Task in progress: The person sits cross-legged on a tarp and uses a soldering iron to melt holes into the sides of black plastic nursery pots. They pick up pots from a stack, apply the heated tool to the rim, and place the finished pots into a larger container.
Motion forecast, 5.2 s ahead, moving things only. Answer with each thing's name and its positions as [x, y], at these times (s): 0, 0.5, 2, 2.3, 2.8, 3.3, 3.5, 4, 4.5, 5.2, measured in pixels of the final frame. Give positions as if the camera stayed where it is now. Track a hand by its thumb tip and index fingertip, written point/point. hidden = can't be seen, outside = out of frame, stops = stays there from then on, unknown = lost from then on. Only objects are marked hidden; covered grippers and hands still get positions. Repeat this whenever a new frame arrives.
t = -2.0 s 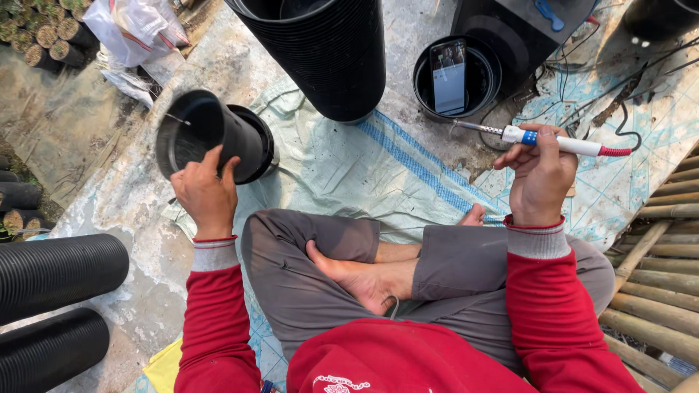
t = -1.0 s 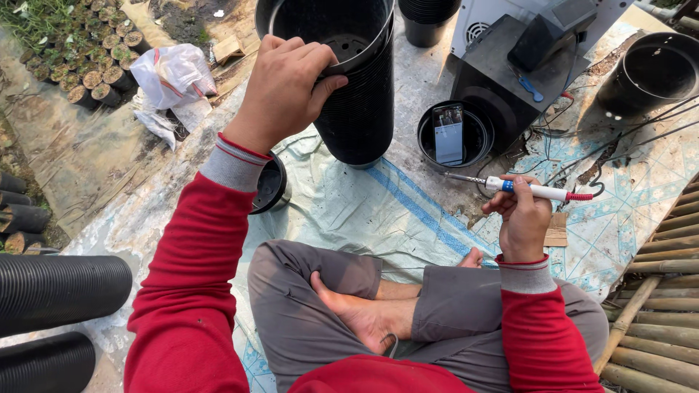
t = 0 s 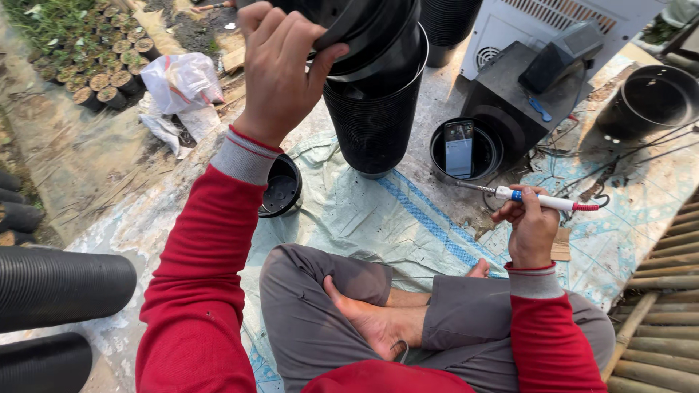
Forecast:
white and blue soldering iron: [526, 196] [535, 227] [467, 285] [478, 225] [541, 188] [504, 196] [495, 196] [493, 201] [491, 202] [482, 194]
black plastic nursery pot: [333, 13] [371, 222] [375, 349] [412, 270] [453, 199] [450, 185] stops
black plastic nursery pot: [371, 46] [420, 259] outside [407, 327] [447, 226] [443, 204] [441, 203] [438, 205] [437, 208] [440, 211]
left hand: [344, 45]/[322, 42] [347, 269]/[330, 248] outside/[323, 353] [370, 287]/[378, 267] [430, 191]/[422, 201] [434, 179]/[437, 183] stops
right hand: [531, 189]/[515, 189] [558, 251]/[539, 218] [469, 278]/[450, 269] [470, 218]/[460, 219] [530, 181]/[529, 178] [494, 187]/[493, 192] [486, 186]/[486, 193] [483, 193]/[483, 198] [483, 194]/[482, 198] [470, 187]/[471, 190]

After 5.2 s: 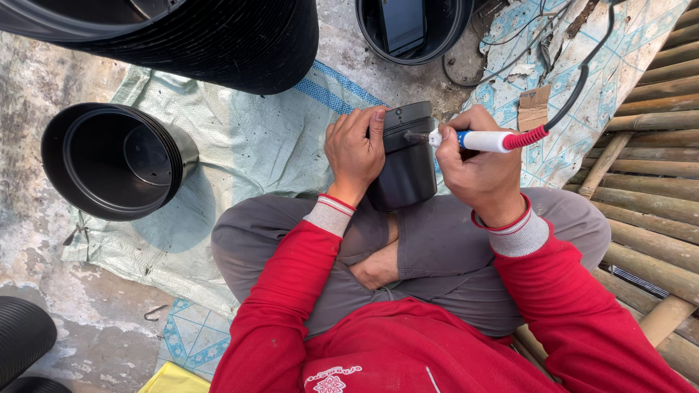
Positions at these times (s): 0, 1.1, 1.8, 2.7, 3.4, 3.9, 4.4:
white and blue soldering iron: [467, 140] [507, 101] [481, 126] [473, 166] [471, 160] [467, 149] [454, 153]
black plastic nursery pot: [404, 116] [417, 131] [413, 157] [393, 120] stops
black plastic nursery pot: [402, 167] [411, 205] [418, 214] [395, 171] stops
left hand: [383, 110]/[385, 110] [328, 115]/[357, 136] [400, 166]/[378, 180] [371, 112]/[365, 133] [371, 112]/[362, 140] stops
right hand: [445, 129]/[449, 134] [532, 95]/[504, 88] [471, 116]/[465, 111] [457, 150]/[457, 151] [456, 146]/[455, 149] [445, 137]/[448, 143] [434, 141]/[439, 147]

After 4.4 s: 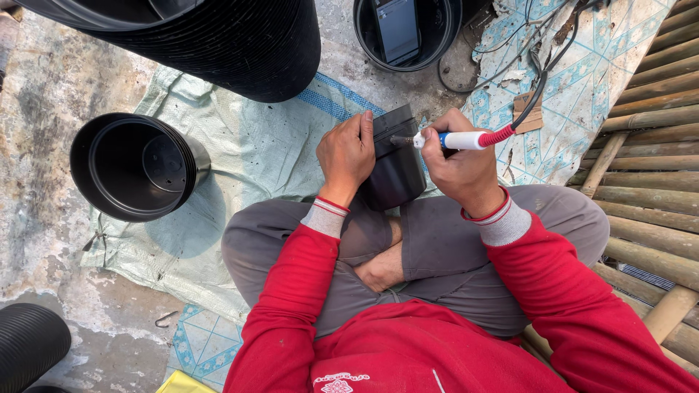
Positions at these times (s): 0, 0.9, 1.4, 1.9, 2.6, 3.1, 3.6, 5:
white and blue soldering iron: [446, 141] [498, 99] [459, 126] [513, 135] [472, 148] [466, 149] [456, 146] [486, 104]
black plastic nursery pot: [390, 119] [414, 140] [410, 146] [397, 121] [394, 118] [393, 119] [396, 120] [418, 123]
black plastic nursery pot: [392, 168] [418, 205] [424, 199] [406, 171] [398, 165] [395, 166] [402, 169] [421, 198]
left hand: [370, 113]/[364, 137] [331, 116]/[365, 132] [408, 154]/[392, 163] [374, 117]/[365, 141] [372, 114]/[363, 138] [372, 113]/[362, 139] [375, 115]/[364, 140] [332, 122]/[366, 131]
right hand: [426, 131]/[431, 136] [511, 92]/[488, 90] [449, 117]/[447, 107] [498, 117]/[492, 122] [455, 133]/[452, 137] [449, 133]/[448, 139] [436, 134]/[442, 139] [516, 88]/[487, 87]

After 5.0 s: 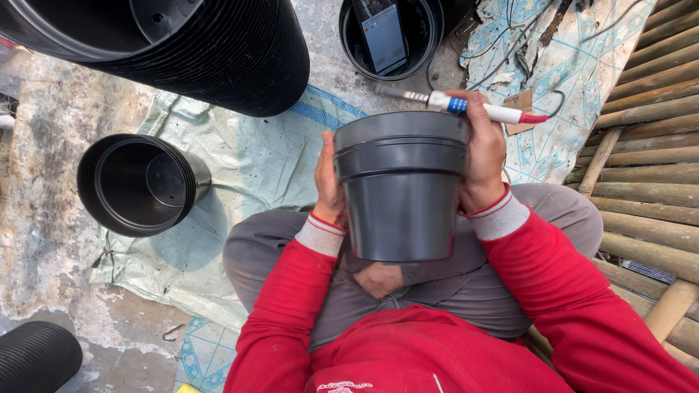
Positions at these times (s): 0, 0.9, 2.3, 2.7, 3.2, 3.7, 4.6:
white and blue soldering iron: [464, 107] [447, 119] [598, 84] [601, 85] [598, 87] stops
black plastic nursery pot: [401, 129] [401, 158] [115, 205] [103, 205] outside outside outside
black plastic nursery pot: [402, 201] [409, 206] [180, 186] [137, 188] stops
left hand: [320, 132]/[352, 139] [376, 155]/[367, 173] [173, 230]/[168, 224] [175, 220]/[165, 222] outside [198, 75]/[144, 33] [84, 103]/[29, 73]
right hand: [492, 90]/[464, 91] [436, 110]/[434, 107] [627, 69]/[590, 70] [625, 71]/[588, 73] [625, 73]/[587, 74] [619, 73]/[584, 78] [618, 73]/[582, 76]

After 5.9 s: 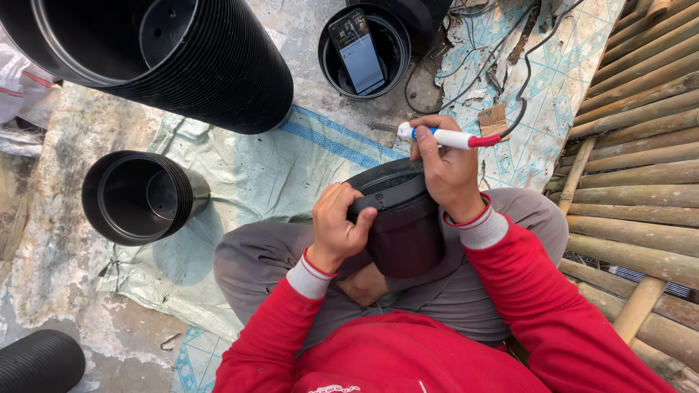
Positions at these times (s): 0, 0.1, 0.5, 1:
white and blue soldering iron: [433, 134] [442, 127] [450, 135] [421, 141]
black plastic nursery pot: [389, 186] [388, 177] [362, 134] [358, 128]
black plastic nursery pot: [402, 234] [401, 224] [375, 179] [373, 176]
left hand: [380, 207]/[361, 202] [366, 189]/[356, 196] [341, 131]/[336, 150] [343, 123]/[337, 142]
right hand: [422, 129]/[416, 124] [431, 121]/[425, 118] [432, 125]/[431, 126] [406, 134]/[406, 135]

